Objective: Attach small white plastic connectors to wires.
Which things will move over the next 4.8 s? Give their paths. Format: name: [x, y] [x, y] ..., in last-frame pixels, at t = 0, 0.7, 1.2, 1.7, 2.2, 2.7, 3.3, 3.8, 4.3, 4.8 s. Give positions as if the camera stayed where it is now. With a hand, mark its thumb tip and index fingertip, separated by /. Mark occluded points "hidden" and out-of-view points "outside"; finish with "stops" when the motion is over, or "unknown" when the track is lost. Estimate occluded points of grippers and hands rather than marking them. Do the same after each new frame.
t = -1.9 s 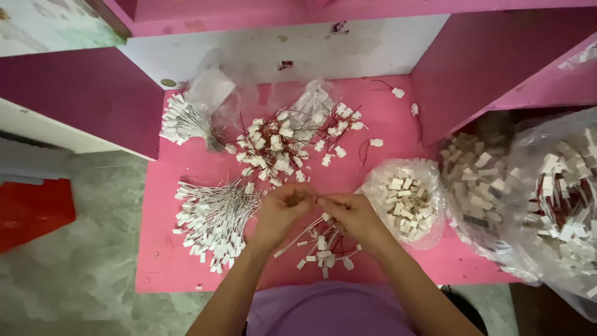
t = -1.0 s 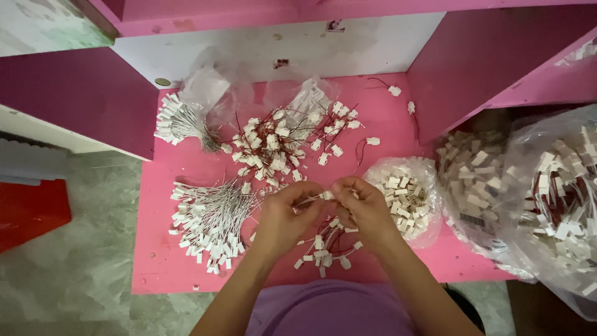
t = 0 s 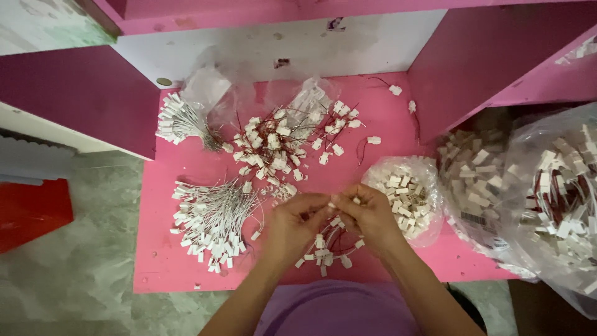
white and red wire assembly with connectors: [322, 210] [343, 225] hidden hidden hidden hidden hidden hidden hidden hidden
red wire with white plug: hidden [272, 182] [295, 189] [302, 196] [314, 218] [315, 219] [318, 209] [319, 209] [320, 210] [326, 214]
left hand: [329, 208]/[329, 198] [269, 180]/[268, 191] [291, 185]/[295, 188] [295, 167]/[303, 167] [327, 195]/[337, 202] [327, 196]/[339, 213] [323, 207]/[331, 213] [319, 209]/[325, 219] [318, 211]/[323, 221] [325, 215]/[328, 228]
right hand: [337, 197]/[338, 205] [351, 214]/[357, 213] [303, 193]/[302, 194] [309, 213]/[315, 213] [340, 181]/[336, 190] [338, 186]/[332, 194] [349, 187]/[337, 179] [349, 187]/[344, 191] [352, 188]/[350, 198] [352, 183]/[341, 198]

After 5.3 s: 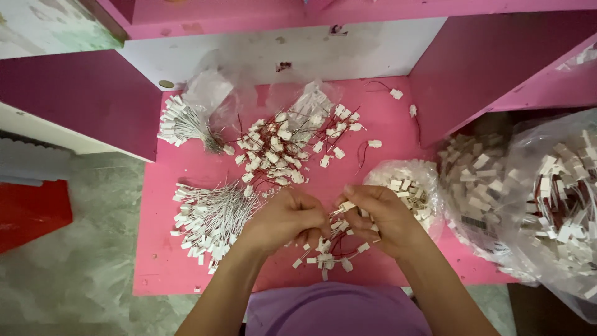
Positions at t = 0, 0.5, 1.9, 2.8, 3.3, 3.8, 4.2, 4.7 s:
small white connector housing: [346, 206] [344, 208] [338, 212] [337, 213] [336, 211] [343, 206] [347, 210] [335, 213]
left hand: [326, 219]/[326, 236] [326, 225]/[326, 237] [323, 220]/[321, 233] [321, 217]/[325, 228] [324, 219]/[324, 230] [297, 210]/[298, 211] [290, 218]/[289, 215] [320, 211]/[321, 200]
right hand: [351, 188]/[342, 205] [347, 189]/[337, 206] [337, 195]/[344, 220] [341, 198]/[333, 211] [344, 194]/[329, 206] [345, 193]/[336, 207] [353, 193]/[344, 205] [337, 199]/[330, 204]

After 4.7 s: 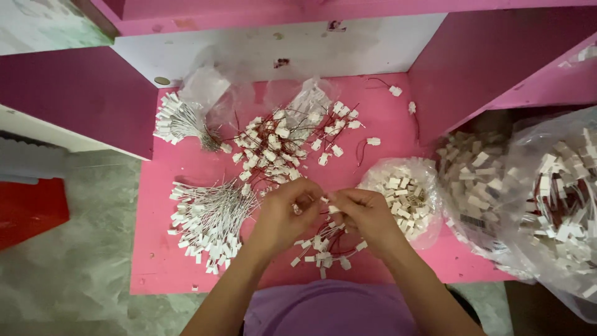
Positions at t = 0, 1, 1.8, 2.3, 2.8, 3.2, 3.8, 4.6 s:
red wire with white plug: [319, 216] [315, 206] [312, 206] [316, 210] [332, 205] [309, 254] [298, 259] [295, 233]
small white connector housing: [334, 209] [337, 201] [334, 196] [329, 202] [347, 199] [307, 232] [296, 232] [305, 222]
white wire with white plug: hidden hidden hidden hidden [245, 214] [255, 215] [258, 212] [270, 199]
left hand: [319, 207]/[320, 195] [328, 210]/[332, 194] [327, 206]/[327, 191] [325, 210]/[325, 198] [261, 230]/[253, 231] [259, 216]/[260, 223] [236, 205]/[248, 204] [254, 205]/[268, 206]
right hand: [337, 195]/[329, 200] [350, 186]/[339, 201] [346, 189]/[337, 201] [340, 194]/[334, 211] [351, 190]/[352, 201] [298, 217]/[300, 226] [282, 222]/[283, 235] [294, 212]/[297, 218]

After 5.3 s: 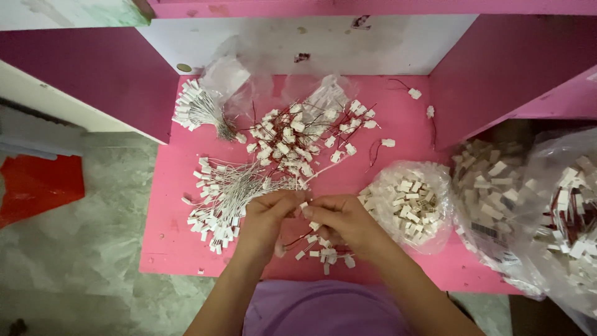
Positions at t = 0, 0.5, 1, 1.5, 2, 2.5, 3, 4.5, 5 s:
red wire with white plug: [294, 242] [331, 234] [320, 229] [309, 238] hidden hidden hidden hidden hidden
small white connector housing: [315, 225] [345, 216] [331, 211] [317, 221] [307, 214] [299, 221] [297, 220] [325, 227] [327, 228]
white wire with white plug: [322, 174] [295, 237] [274, 243] [258, 249] [247, 251] [243, 253] [258, 242] [289, 250] [286, 252]
left hand: [295, 198]/[306, 195] [310, 196]/[321, 201] [304, 215]/[312, 226] [292, 228]/[297, 243] [277, 229]/[284, 240] [285, 226]/[280, 244] [285, 228]/[286, 240] [313, 208]/[319, 203] [316, 213]/[325, 203]
right hand: [309, 212]/[301, 219] [337, 203]/[327, 203] [326, 192]/[322, 195] [312, 204]/[312, 207] [313, 192]/[309, 210] [302, 199]/[299, 215] [302, 203]/[296, 209] [329, 213]/[322, 224] [330, 211]/[322, 216]

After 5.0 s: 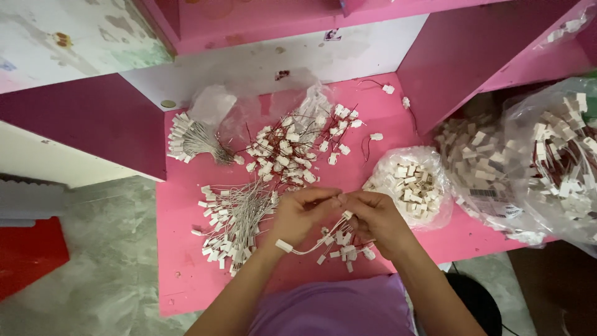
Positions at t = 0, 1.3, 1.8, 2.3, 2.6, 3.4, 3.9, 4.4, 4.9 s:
small white connector housing: [347, 215] [336, 203] [337, 225] hidden hidden hidden hidden hidden hidden
white wire with white plug: [315, 245] [316, 210] [321, 228] [347, 215] hidden hidden hidden hidden hidden
red wire with white plug: hidden hidden hidden [270, 169] [274, 140] [321, 191] [311, 216] [315, 223] [312, 215]
left hand: [335, 203]/[340, 193] [330, 211]/[330, 191] [330, 231]/[330, 224] [275, 176]/[262, 170] [273, 135]/[269, 134] [316, 187]/[322, 184] [318, 179]/[323, 183] [330, 198]/[337, 204] [321, 201]/[325, 204]
right hand: [346, 199]/[339, 206] [350, 199]/[341, 209] [345, 220]/[343, 231] [366, 214]/[370, 219] [333, 190]/[327, 195] [322, 202]/[314, 205] [336, 212]/[327, 216] [346, 188]/[340, 194] [356, 181]/[344, 180]

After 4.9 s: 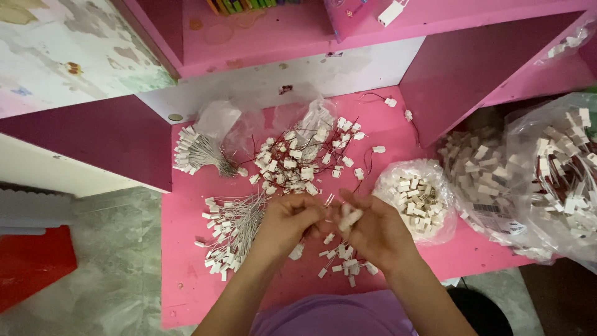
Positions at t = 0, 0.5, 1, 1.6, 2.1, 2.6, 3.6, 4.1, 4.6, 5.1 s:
red wire with white plug: [312, 226] [312, 228] [311, 234] [316, 229] [317, 227] [324, 219] [328, 239] [335, 245] [330, 227] [325, 231]
small white connector housing: [347, 211] [328, 209] [332, 215] [336, 219] [330, 222] [352, 212] [349, 227] [352, 229] [349, 218] [346, 222]
left hand: [321, 212]/[325, 215] [316, 211]/[324, 215] [318, 223]/[322, 230] [317, 229]/[314, 238] [320, 228]/[319, 237] [297, 204]/[298, 206] [339, 212]/[342, 209] [339, 221]/[338, 211] [342, 228]/[340, 215] [343, 234]/[342, 222]
right hand: [356, 193]/[345, 191] [342, 209]/[337, 207] [339, 224]/[329, 214] [344, 218]/[328, 215] [339, 218]/[333, 217] [355, 209]/[351, 206] [351, 216]/[344, 221] [351, 217]/[343, 220] [357, 207]/[364, 218] [353, 211]/[361, 220]

